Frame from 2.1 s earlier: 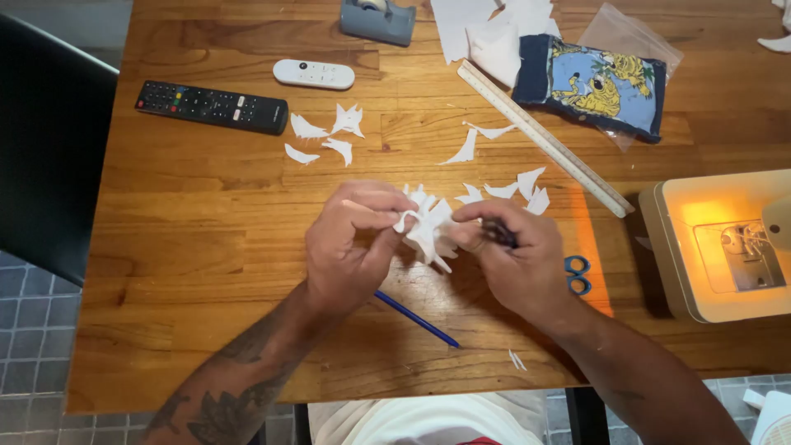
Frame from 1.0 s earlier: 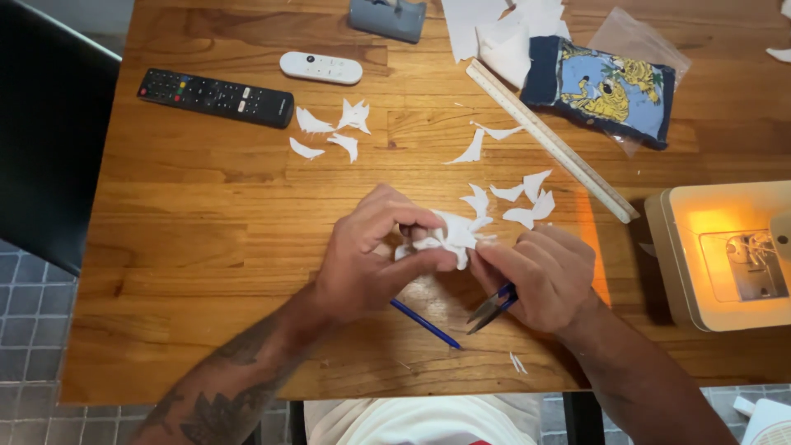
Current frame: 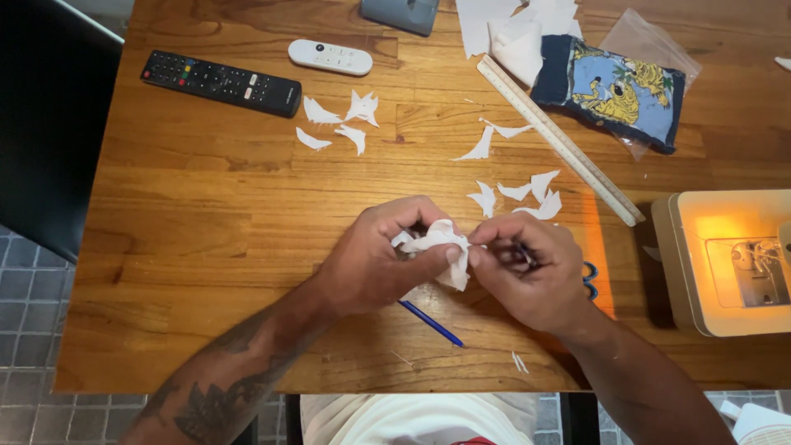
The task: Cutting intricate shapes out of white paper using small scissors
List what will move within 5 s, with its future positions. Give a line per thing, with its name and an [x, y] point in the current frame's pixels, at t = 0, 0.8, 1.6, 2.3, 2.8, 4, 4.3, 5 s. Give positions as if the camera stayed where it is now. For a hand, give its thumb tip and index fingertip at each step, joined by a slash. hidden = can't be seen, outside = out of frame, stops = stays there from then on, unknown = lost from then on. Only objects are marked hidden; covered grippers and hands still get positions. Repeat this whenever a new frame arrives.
white fabric piece with pointed edges: [441, 242] [432, 230] [425, 235] [427, 235] [427, 232] [428, 236] [431, 237] [437, 245]
blue thread snips: [520, 255] [501, 230] [481, 233] [479, 232] [479, 231] [477, 231] [510, 235] [503, 238]
left hand: [454, 251]/[451, 243] [443, 239]/[439, 231] [441, 245]/[431, 246] [444, 243]/[432, 249] [443, 241]/[429, 245] [440, 244]/[430, 243] [448, 246]/[442, 244] [457, 259]/[447, 249]
right hand: [466, 256]/[472, 244] [494, 244]/[492, 205] [482, 229]/[476, 224] [485, 230]/[474, 224] [483, 228]/[475, 221] [495, 234]/[474, 226] [460, 249]/[468, 232] [453, 260]/[457, 233]

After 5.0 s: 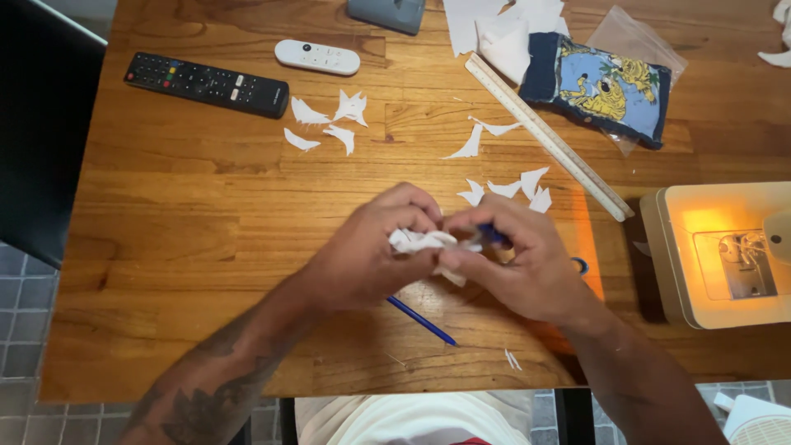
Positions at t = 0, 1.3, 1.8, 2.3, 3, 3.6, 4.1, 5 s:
white fabric piece with pointed edges: [426, 244] [440, 221] [442, 231] [444, 236] [441, 237] [428, 204] stops
blue thread snips: [492, 235] [509, 222] [503, 226] [505, 233] [494, 234] [451, 244] [449, 236] [448, 234]
left hand: [446, 257]/[437, 247] [447, 237]/[433, 234] [437, 232]/[430, 234] [440, 239]/[439, 242] [438, 234]/[427, 237] [434, 221]/[424, 218] stops
right hand: [443, 258]/[446, 231] [456, 224]/[462, 210] [467, 224]/[467, 223] [475, 219]/[471, 223] [456, 231]/[465, 221] [456, 254]/[450, 272] [461, 246]/[456, 283] [459, 245]/[458, 282]

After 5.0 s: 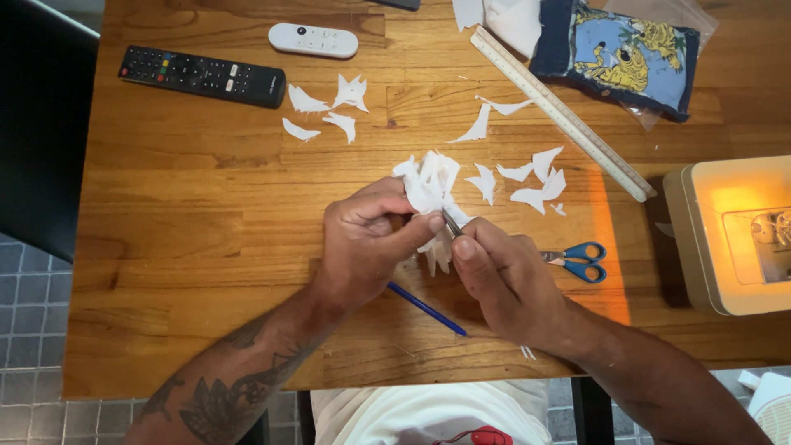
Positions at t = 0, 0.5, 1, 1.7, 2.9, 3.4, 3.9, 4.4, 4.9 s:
white fabric piece with pointed edges: [430, 192] [429, 191] [433, 192] [434, 194] [447, 231] [432, 234] [443, 222] [457, 233] [440, 235]
blue thread snips: [452, 225] [453, 225] [454, 225] [454, 226] [524, 206] [523, 217] [538, 236] [545, 219] [504, 221]
left hand: [438, 216]/[429, 209] [441, 218]/[432, 210] [444, 224]/[433, 217] [443, 226]/[433, 214] [439, 222]/[433, 211] [461, 274]/[436, 214] [433, 217]/[440, 221] [449, 239]/[440, 224] [424, 209]/[429, 194]
right hand: [464, 237]/[464, 274] [465, 237]/[460, 273] [469, 239]/[463, 275] [472, 236]/[463, 280] [471, 213]/[492, 193] [468, 227]/[482, 219] [479, 228]/[490, 224] [501, 214]/[509, 209] [454, 237]/[469, 201]

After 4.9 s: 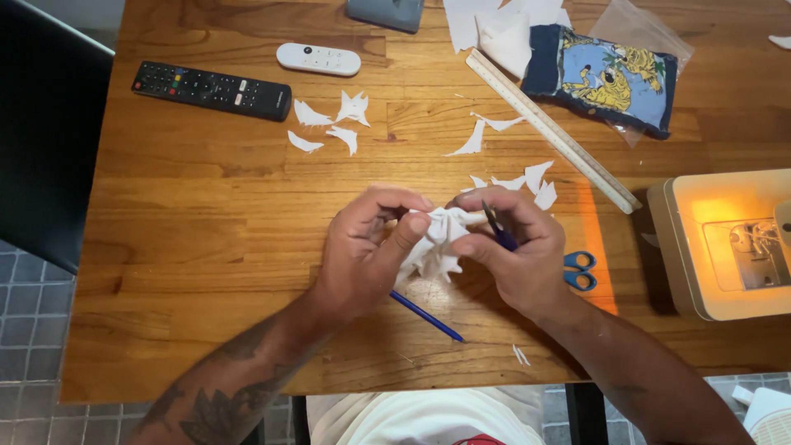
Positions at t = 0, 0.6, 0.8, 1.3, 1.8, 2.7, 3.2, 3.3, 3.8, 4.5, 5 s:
white fabric piece with pointed edges: [438, 240] [436, 238] [433, 251] [446, 252] [449, 249] [452, 245] [454, 234] [453, 226] [447, 228] [459, 247] [438, 248]
blue thread snips: [498, 227] [491, 239] [478, 253] [499, 247] [512, 249] [507, 288] [500, 294] [497, 296] [506, 280] [522, 250] [516, 273]
left hand: [423, 215]/[427, 201] [426, 215]/[419, 216] [413, 219]/[409, 221] [462, 256]/[443, 228] [446, 235]/[439, 231] [444, 235]/[438, 231] [439, 237]/[441, 230] [433, 238]/[437, 228] [450, 235]/[439, 208] [446, 237]/[442, 205] [456, 271]/[455, 205]
right hand: [451, 242]/[465, 208] [451, 235]/[471, 230] [436, 264]/[458, 235] [460, 242]/[475, 239] [477, 244]/[486, 238] [483, 273]/[482, 253] [476, 269]/[481, 256] [470, 281]/[476, 259] [469, 254]/[488, 246] [493, 233]/[510, 230] [484, 253]/[499, 249]

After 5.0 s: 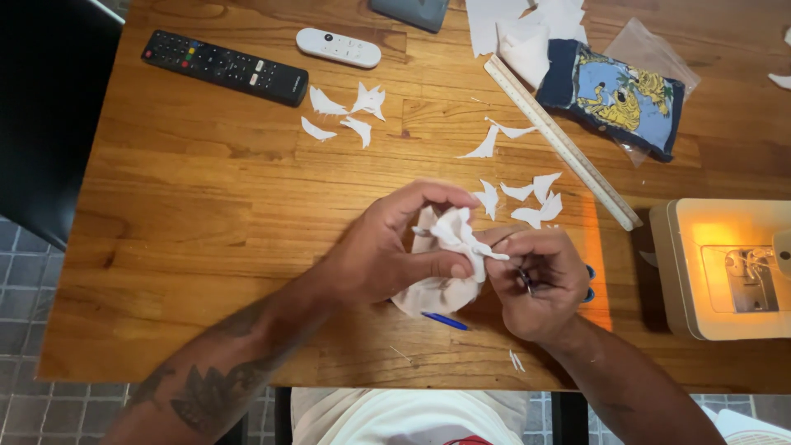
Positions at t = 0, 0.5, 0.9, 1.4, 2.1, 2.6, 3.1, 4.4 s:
white fabric piece with pointed edges: [450, 250] [444, 266] [452, 260] [457, 264] [451, 237] [462, 242] [462, 243] [456, 246]
blue thread snips: [525, 281] [526, 270] [524, 262] [527, 252] [531, 256] [537, 247] [534, 239] [521, 260]
left hand: [468, 274]/[471, 208] [459, 248]/[451, 240] [460, 241]/[439, 241] [465, 249]/[455, 242] [461, 248]/[450, 209] [467, 247]/[455, 218] [458, 242]/[444, 236] [478, 265]/[466, 245]
right hand: [495, 259]/[510, 255] [497, 252]/[514, 246] [490, 246]/[505, 228] [503, 243]/[513, 239] [506, 246]/[513, 240] [515, 238]/[519, 231] [510, 237]/[512, 231] [483, 252]/[490, 241]

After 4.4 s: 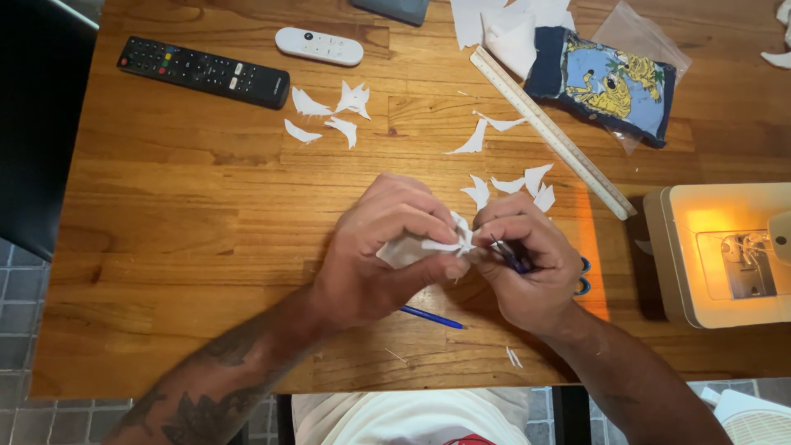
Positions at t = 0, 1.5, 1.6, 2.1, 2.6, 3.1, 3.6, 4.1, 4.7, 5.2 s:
white fabric piece with pointed edges: [442, 245] [445, 238] [447, 239] [449, 283] [436, 272] [443, 259] [444, 273] [423, 233] [433, 214] [431, 213]
blue thread snips: [509, 256] [507, 229] [503, 225] [508, 231] [522, 247] [515, 246] [516, 255] [496, 236] [465, 243] [466, 242]
left hand: [464, 265]/[451, 244] [439, 257]/[461, 257] [441, 261]/[457, 257] [450, 255]/[443, 250] [441, 247]/[434, 241] [456, 251]/[445, 231] [435, 245]/[442, 248] [418, 216]/[423, 216] [422, 235]/[430, 224] [424, 234]/[429, 225]
right hand: [471, 250]/[478, 238] [476, 232]/[483, 249] [476, 235]/[478, 243] [481, 249]/[477, 247] [471, 245]/[488, 238] [475, 243]/[493, 233] [475, 249]/[493, 237] [484, 254]/[497, 212] [461, 251]/[472, 226] [463, 251]/[472, 226]

